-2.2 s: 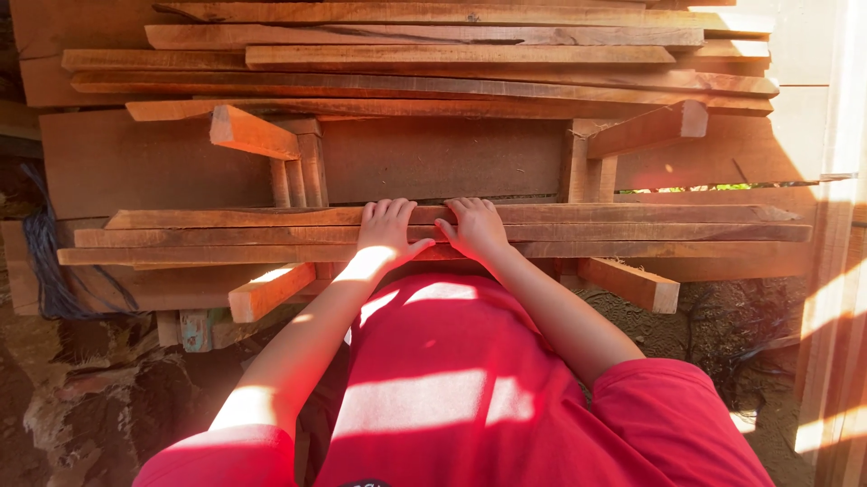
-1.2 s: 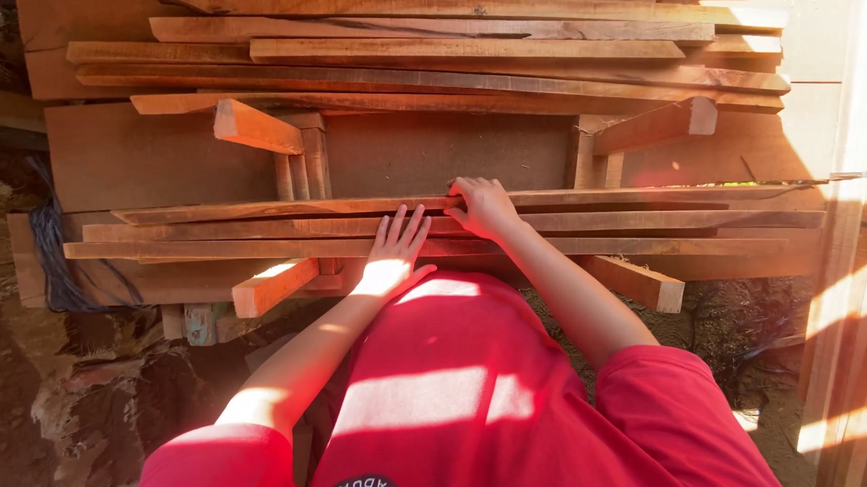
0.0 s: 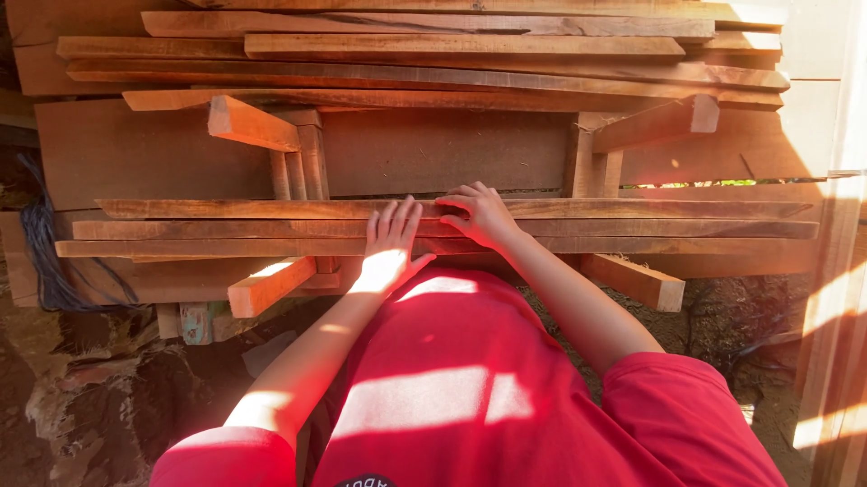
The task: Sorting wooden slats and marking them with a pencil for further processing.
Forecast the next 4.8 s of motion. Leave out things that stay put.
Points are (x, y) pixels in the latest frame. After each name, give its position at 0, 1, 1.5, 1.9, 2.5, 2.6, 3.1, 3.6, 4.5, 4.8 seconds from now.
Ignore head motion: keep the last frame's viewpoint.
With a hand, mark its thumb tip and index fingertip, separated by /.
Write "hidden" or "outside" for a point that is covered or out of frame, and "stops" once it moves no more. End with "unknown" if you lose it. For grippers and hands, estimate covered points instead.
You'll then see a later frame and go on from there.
short orange wooden slat: (463, 45) (463, 45) (463, 45) (463, 45) (463, 45) (463, 45) (451, 50) (451, 60) (449, 91) (460, 159)
left hand: (433, 258)/(421, 205) (432, 257)/(421, 202) (425, 218)/(425, 196) (435, 255)/(422, 192) (409, 160)/(402, 150) (392, 122)/(383, 109) (385, 79)/(351, 46) (379, 76)/(352, 52) (365, 103)/(329, 91) (358, 169)/(344, 143)
right hand: (440, 218)/(441, 201) (443, 217)/(452, 203) (440, 216)/(438, 196) (434, 222)/(444, 192) (468, 137)/(472, 123) (481, 107)/(487, 89) (492, 68)/(507, 33) (494, 71)/(512, 44) (506, 113)/(528, 72) (502, 182)/(512, 140)

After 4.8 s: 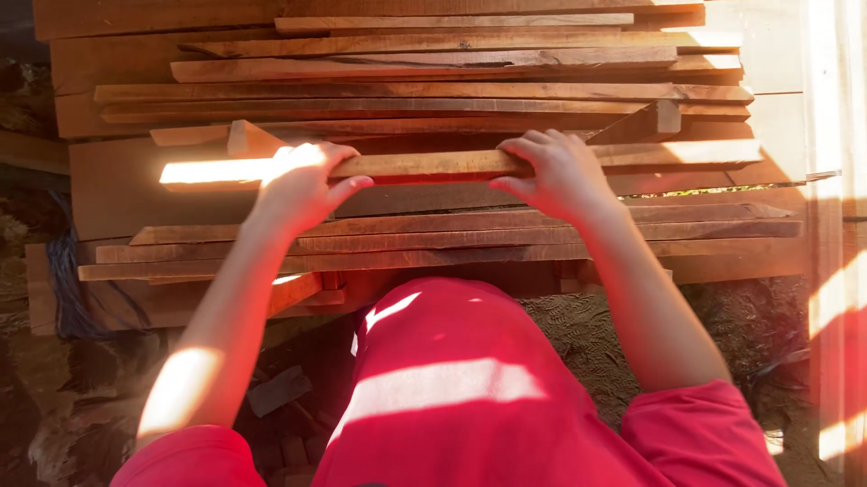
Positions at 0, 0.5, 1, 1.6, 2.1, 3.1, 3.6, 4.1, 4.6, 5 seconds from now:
short orange wooden slat: (458, 165) (466, 170) (455, 196) (460, 216) (458, 253) (445, 254) stops
left hand: (367, 175)/(354, 156) (395, 185)/(388, 164) (401, 184)/(385, 196) (411, 232)/(400, 213) (403, 271)/(402, 245) (398, 273)/(399, 246) (397, 274)/(398, 245) (405, 274)/(399, 248) (411, 273)/(404, 247) (410, 277)/(408, 251)
right hand: (497, 184)/(503, 147) (485, 184)/(487, 159) (468, 193)/(484, 186) (470, 231)/(476, 202) (476, 264)/(475, 239) (470, 269)/(469, 240) (476, 263)/(471, 241) (471, 257)/(474, 252) (466, 265)/(472, 255) (476, 266)/(473, 245)

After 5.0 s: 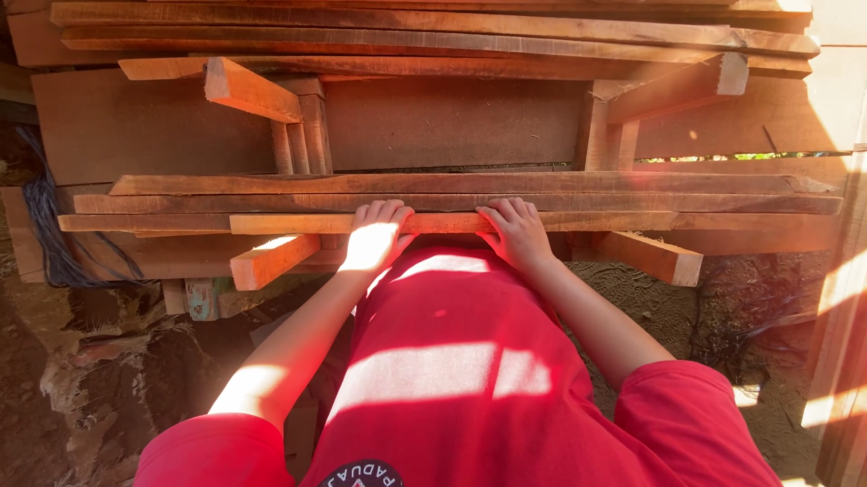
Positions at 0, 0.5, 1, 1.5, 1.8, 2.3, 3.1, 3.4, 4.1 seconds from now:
pale slat with dark streak: outside outside outside outside outside outside (468, 132) (465, 133) (443, 143)
left hand: (410, 241)/(409, 213) (407, 239)/(410, 212) (415, 231)/(411, 197) (406, 149)/(395, 147) (396, 25)/outside (380, 24)/outside (383, 138)/(374, 143) (399, 147)/(389, 134) (411, 156)/(404, 141)
right hand: (482, 233)/(481, 210) (482, 229)/(480, 209) (470, 220)/(478, 196) (476, 130)/(485, 134) (482, 20)/outside (484, 11)/outside (518, 138)/(535, 140) (499, 154)/(513, 128) (469, 146)/(480, 133)

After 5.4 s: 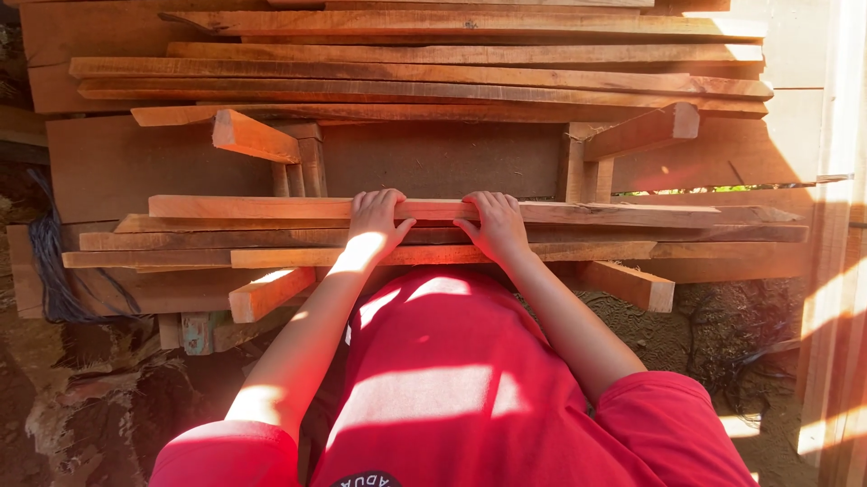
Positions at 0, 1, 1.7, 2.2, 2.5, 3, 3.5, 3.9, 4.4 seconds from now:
pale slat with dark streak: (436, 210) (434, 234) stops
left hand: (413, 224)/(403, 200) (418, 258)/(413, 225) (414, 267)/(412, 226) (419, 271)/(415, 226) (418, 268)/(413, 221) (424, 269)/(414, 220) (419, 247)/(416, 223) (414, 274)/(420, 223) (420, 261)/(428, 238)
right hand: (460, 223)/(466, 200) (459, 247)/(455, 224) (458, 247)/(458, 228) (453, 245)/(453, 230) (449, 242)/(445, 221) (448, 241)/(445, 224) (450, 240)/(444, 221) (450, 241)/(450, 226) (428, 218)/(461, 211)

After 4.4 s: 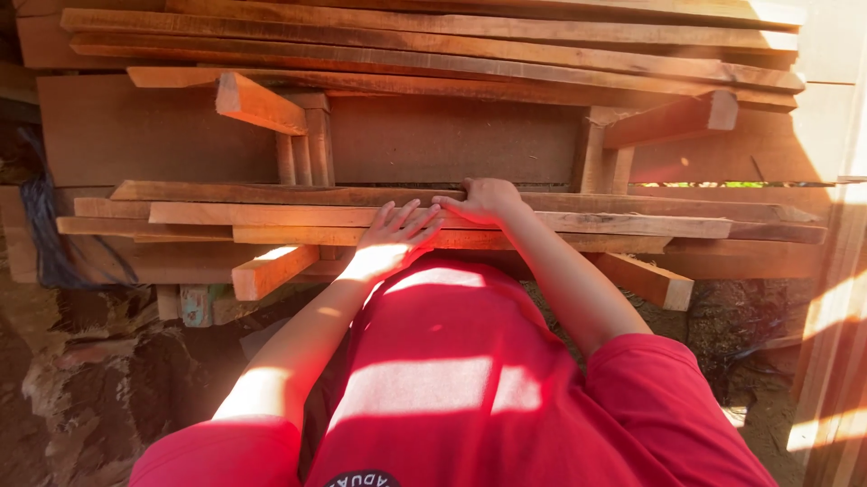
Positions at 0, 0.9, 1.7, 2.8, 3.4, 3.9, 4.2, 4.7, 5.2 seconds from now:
long dark brown slat: (435, 62) (421, 41) outside (445, 158) (445, 186) (446, 190) (436, 192) (435, 199) (443, 198)
left hand: (425, 248)/(435, 223) (383, 86)/(371, 50) (374, 40)/(367, 5) (417, 171)/(404, 153) (408, 185)/(397, 188) (414, 187)/(398, 186) (418, 189)/(396, 185) (411, 206)/(397, 190) (430, 222)/(417, 182)
right hand: (437, 203)/(469, 197) (490, 102)/(507, 62) (521, 37)/(555, 12) (480, 169)/(494, 161) (474, 188)/(486, 195) (473, 190)/(492, 195) (475, 195)/(496, 189) (477, 203)/(491, 192) (444, 198)/(454, 195)

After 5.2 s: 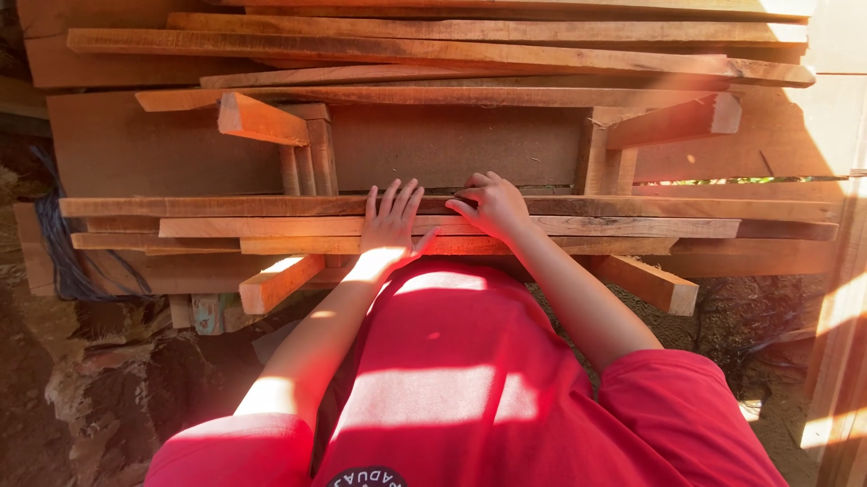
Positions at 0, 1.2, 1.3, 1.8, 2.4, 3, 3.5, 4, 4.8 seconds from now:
left hand: (436, 227)/(421, 188) (441, 260)/(432, 194) (442, 260)/(432, 191) (439, 259)/(432, 193) (444, 259)/(437, 197) stops
right hand: (449, 203)/(459, 199) (429, 202)/(464, 205) (427, 203)/(466, 204) (428, 224)/(461, 207) (442, 193)/(467, 194) (454, 211)/(465, 197) (475, 229)/(458, 191) (460, 207)/(463, 199) (454, 207)/(455, 196)

